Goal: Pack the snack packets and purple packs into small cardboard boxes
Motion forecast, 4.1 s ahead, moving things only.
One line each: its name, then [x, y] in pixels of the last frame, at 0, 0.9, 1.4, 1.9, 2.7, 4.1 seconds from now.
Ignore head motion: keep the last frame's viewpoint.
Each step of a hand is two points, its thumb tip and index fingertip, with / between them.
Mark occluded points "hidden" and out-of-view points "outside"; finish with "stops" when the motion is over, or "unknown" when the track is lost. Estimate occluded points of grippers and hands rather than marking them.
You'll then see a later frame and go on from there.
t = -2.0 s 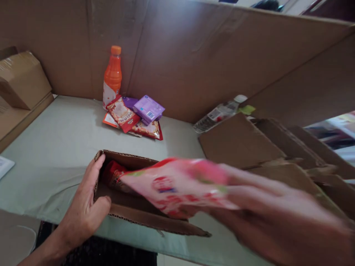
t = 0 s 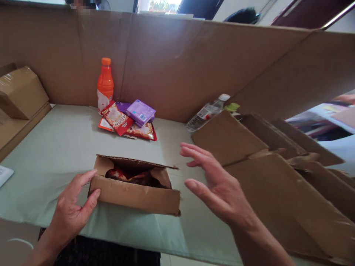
small taped cardboard box: [136, 186] [114, 184] [99, 177] [86, 165] outside hidden
open brown cardboard box: [277, 203] [277, 203] [277, 203] hidden hidden [257, 209]
left hand: [94, 188]/[95, 172] [79, 191]/[84, 184] [81, 204]/[79, 181] [68, 190]/[64, 165] outside [121, 196]/[120, 170]
right hand: [184, 179]/[175, 156] [139, 173]/[138, 157] [126, 164]/[122, 161] [104, 149]/[108, 149] [80, 164]/[82, 164] [247, 222]/[240, 213]

